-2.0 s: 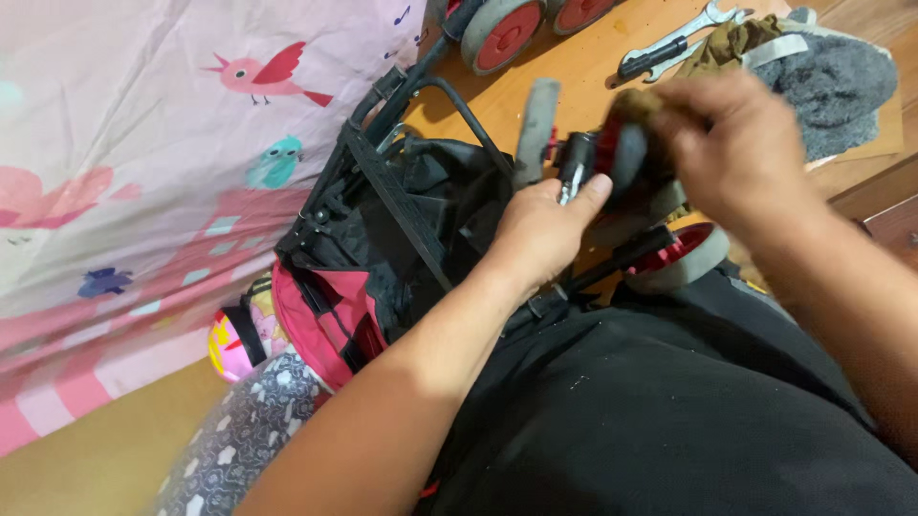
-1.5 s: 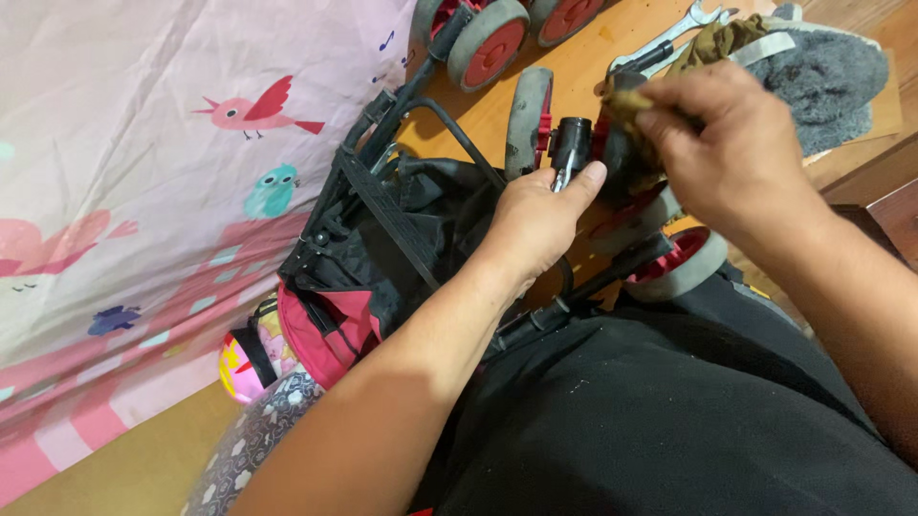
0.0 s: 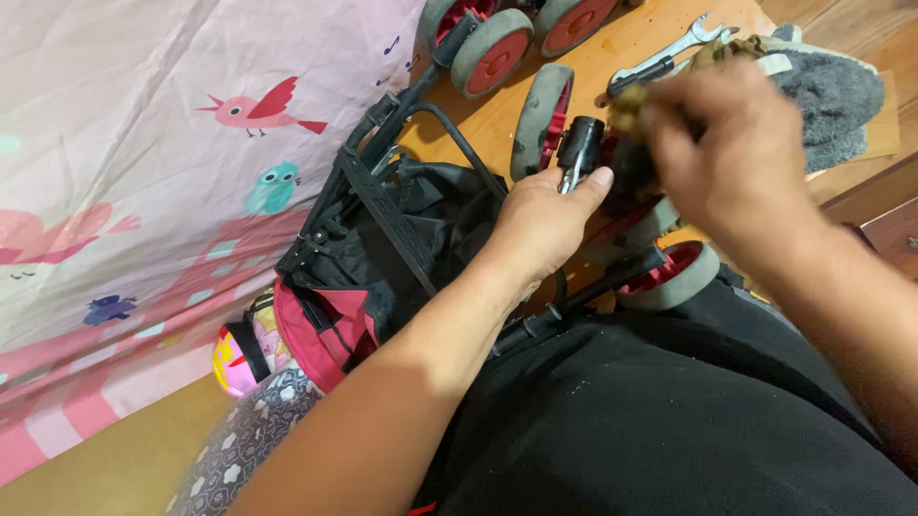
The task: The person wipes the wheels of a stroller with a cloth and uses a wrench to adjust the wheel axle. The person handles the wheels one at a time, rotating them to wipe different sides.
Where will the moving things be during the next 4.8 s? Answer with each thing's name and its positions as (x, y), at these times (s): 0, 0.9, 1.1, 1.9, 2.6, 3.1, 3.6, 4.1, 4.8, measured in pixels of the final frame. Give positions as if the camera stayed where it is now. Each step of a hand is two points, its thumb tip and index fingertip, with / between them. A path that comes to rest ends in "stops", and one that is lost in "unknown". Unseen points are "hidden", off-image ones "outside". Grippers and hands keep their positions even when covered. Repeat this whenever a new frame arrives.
twin stroller wheel assembly with red hubs: (581, 136) (587, 144) (589, 139) (591, 138) (582, 124) (605, 124) (596, 116) (569, 125) (542, 134)
mustard-brown cloth: (660, 89) (671, 91) (684, 94) (682, 102) (642, 104) (669, 153) (660, 139) stops
silver metal pliers: (572, 175) (556, 234) (557, 234) (542, 239) (578, 168) (593, 182) (573, 151) (639, 100) (584, 185)
left hand: (605, 177)/(589, 205) (604, 162)/(583, 195) (594, 156)/(574, 200) (567, 152)/(545, 212) (618, 148)/(610, 189) (612, 196)/(576, 193) (618, 160)/(568, 191) (674, 113)/(634, 135) (589, 157)/(603, 172)
right hand: (650, 121)/(653, 105) (652, 123)/(658, 106) (646, 118)/(646, 99) (652, 161)/(643, 152) (676, 112)/(664, 94) (650, 122)/(668, 44) (664, 106)/(656, 86) (630, 140)/(625, 128) (578, 209)/(588, 146)

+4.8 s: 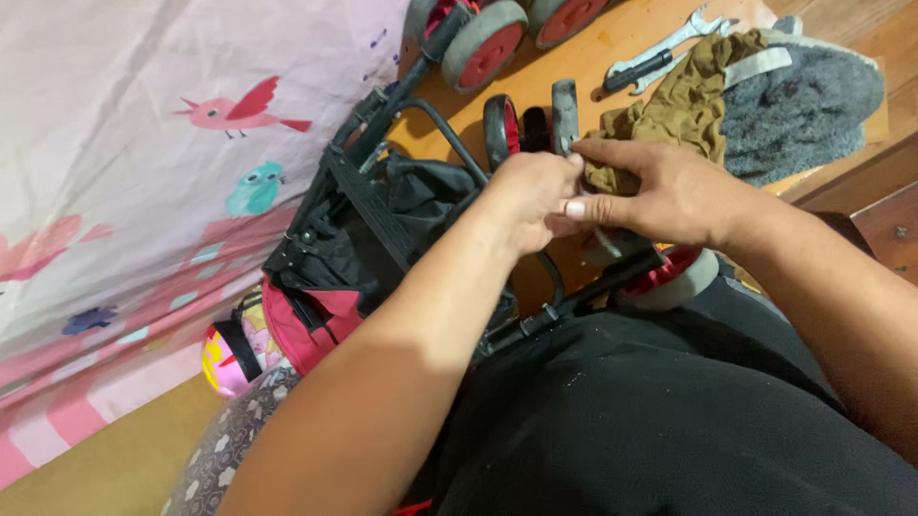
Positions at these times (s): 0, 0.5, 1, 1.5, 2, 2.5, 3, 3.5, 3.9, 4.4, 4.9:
twin stroller wheel assembly with red hubs: (532, 126) (533, 131) (527, 130) (560, 118) (541, 132) (524, 121) (543, 120) (554, 100) (539, 101) (590, 144) (611, 118)
mustard-brown cloth: (681, 112) (681, 112) (681, 112) (681, 112) (681, 112) (681, 112) (642, 66) outside outside (479, 32) (472, 140)
silver metal pliers: (577, 179) (657, 162) (658, 146) (653, 139) (649, 129) (650, 118) hidden hidden hidden hidden hidden
black axle pin: (638, 69) (638, 69) (638, 69) (638, 69) (638, 69) (638, 69) (638, 69) (667, 6) (589, 22) stops
left hand: (581, 150)/(596, 165) (539, 125)/(517, 119) (543, 123)/(559, 128) (563, 127)/(564, 142) (541, 140)/(546, 154) (518, 130)/(535, 142) (545, 115)/(550, 138) (556, 105)/(564, 119) (538, 105)/(545, 119) (579, 155)/(578, 112) (582, 95)/(572, 84)
right hand: (571, 207)/(580, 139) (648, 145)/(644, 137) (664, 145)/(676, 137) (638, 161)/(673, 134) (666, 153)/(690, 154) (680, 156)/(698, 166) (621, 103)/(622, 95) (608, 85)/(599, 78) (612, 69)/(618, 70) (656, 27)/(656, 32) (648, 31)/outside

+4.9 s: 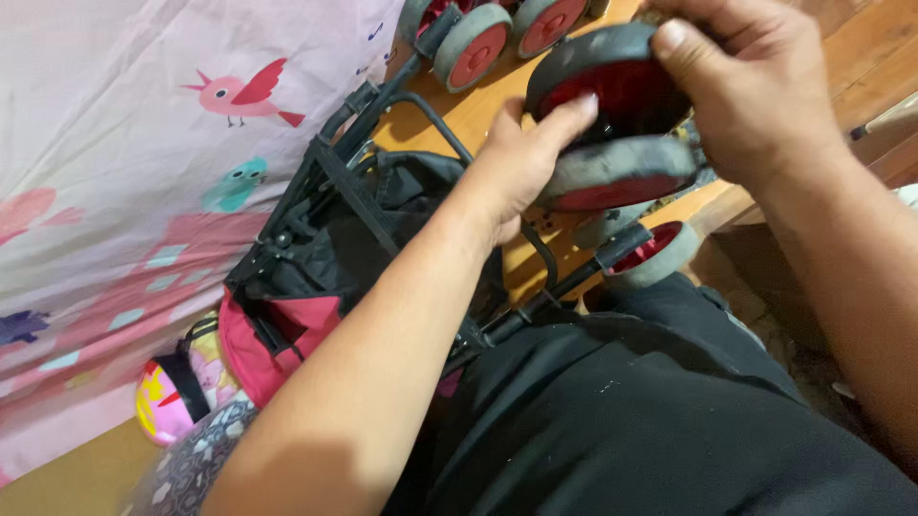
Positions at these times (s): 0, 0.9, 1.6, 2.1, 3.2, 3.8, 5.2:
twin stroller wheel assembly with red hubs: (614, 122) (591, 139) (586, 166) (599, 115) (574, 135) (607, 104) (612, 48)
mustard-brown cloth: (653, 17) hidden (639, 134) (674, 171) (607, 67) (665, 133) (648, 159)
left hand: (586, 102)/(569, 97) (566, 95)/(545, 50) (544, 130)/(520, 116) (559, 136)/(537, 84) (601, 99)/(611, 107) (575, 77)/(626, 95) outside/(613, 50)
right hand: (656, 39)/(647, 8) (637, 57)/(635, 42) (634, 80)/(628, 73) (653, 47)/(646, 28) (643, 62)/(622, 44) (639, 103)/(638, 98) outside

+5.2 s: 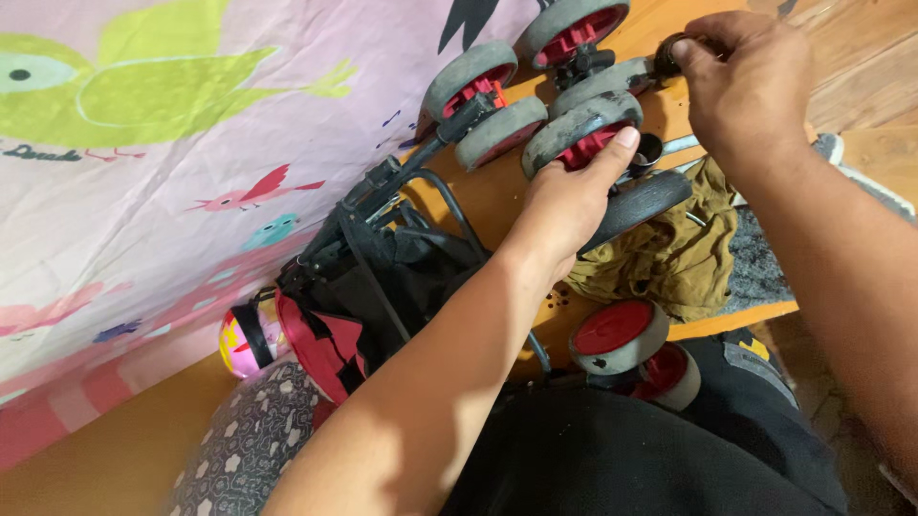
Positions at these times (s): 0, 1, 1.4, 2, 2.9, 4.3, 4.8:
twin stroller wheel assembly with red hubs: (610, 169) (618, 153) (627, 158) (619, 222) (581, 177) (525, 290) (511, 293)
mustard-brown cloth: (663, 251) (663, 251) (663, 251) (663, 251) (663, 251) (654, 212) (651, 219)
thin paintbrush: (691, 46) (729, 66) (720, 115) (687, 170) (674, 38) (587, 142) hidden
left hand: (628, 131)/(621, 158) (647, 117)/(644, 147) (662, 134)/(653, 154) (614, 215)/(641, 225) (549, 165)/(582, 166) (485, 262)/(530, 266) (492, 279)/(536, 286)
right hand: (679, 46)/(691, 29) (800, 33)/(775, 55) (820, 90)/(797, 108) (827, 143)/(804, 166) (781, 41)/(765, 54) (595, 286)/(597, 274) (601, 277)/(615, 253)

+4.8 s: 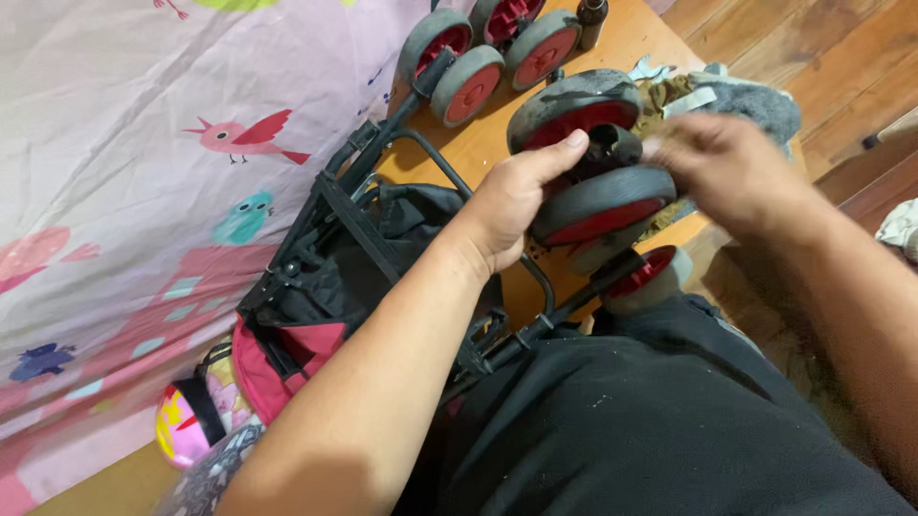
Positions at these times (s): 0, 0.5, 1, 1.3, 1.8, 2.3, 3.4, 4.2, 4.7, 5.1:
twin stroller wheel assembly with red hubs: (591, 155) (569, 162) (594, 152) (583, 172) (586, 181) (587, 188) (584, 192) (577, 209) (581, 197) (582, 195)
mustard-brown cloth: (660, 122) (589, 100) (650, 88) (616, 118) (625, 113) (612, 126) (650, 142) (621, 143) (617, 142) (628, 143)
left hand: (575, 133)/(611, 146) (587, 137)/(588, 161) (602, 129)/(609, 162) (592, 135)/(614, 155) (542, 116)/(605, 142) (550, 117)/(569, 136) (528, 112)/(615, 156) (560, 125)/(613, 173) (556, 120)/(612, 159) (552, 118)/(610, 160)
right hand: (655, 146)/(653, 134) (614, 106)/(606, 67) (635, 89)/(631, 68) (611, 117)/(617, 91) (622, 112)/(618, 97) (623, 117)/(614, 99) (642, 129)/(630, 113) (620, 146)/(607, 129) (626, 130)/(623, 107) (629, 135)/(624, 121)

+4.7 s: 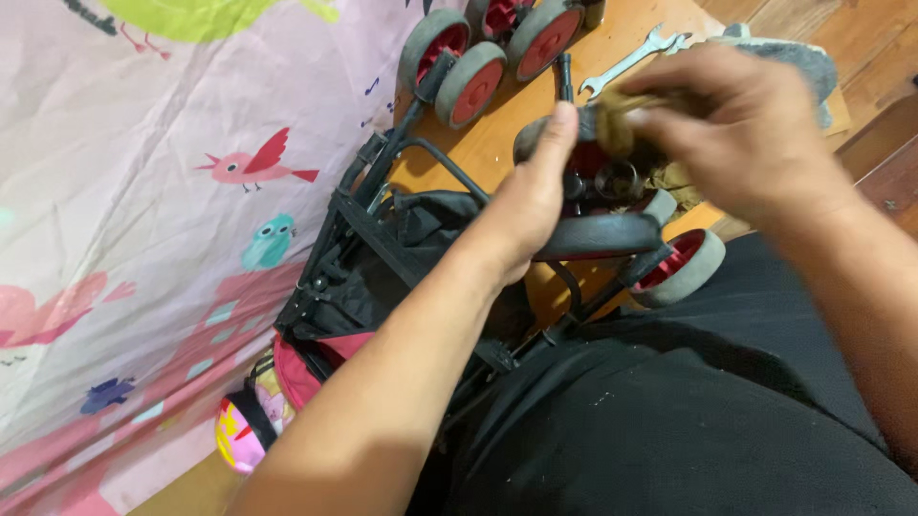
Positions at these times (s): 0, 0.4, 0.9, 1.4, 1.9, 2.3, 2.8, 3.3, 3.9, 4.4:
twin stroller wheel assembly with red hubs: (591, 186) (592, 183) (588, 188) (596, 181) (610, 180) (626, 172) (640, 200) (680, 201) (698, 217) (689, 189)
mustard-brown cloth: (627, 122) (640, 122) (592, 124) (648, 123) (649, 101) (678, 102) (693, 129) (694, 104) (696, 123) (732, 76)
left hand: (556, 109)/(623, 141) (551, 107)/(621, 142) (554, 106)/(603, 149) (540, 113)/(623, 139) (553, 95)/(628, 125) (537, 99)/(652, 137) (572, 130)/(652, 148) (595, 177)/(571, 98) (659, 209)/(708, 160) (687, 218)/(650, 109)
right hand: (632, 111)/(628, 87) (637, 115)/(631, 101) (617, 131)/(610, 112) (645, 114)/(637, 94) (640, 120)/(637, 95) (687, 94)/(674, 60) (719, 179)/(711, 114) (718, 168)/(702, 116) (721, 163)/(704, 118) (725, 105)/(723, 73)

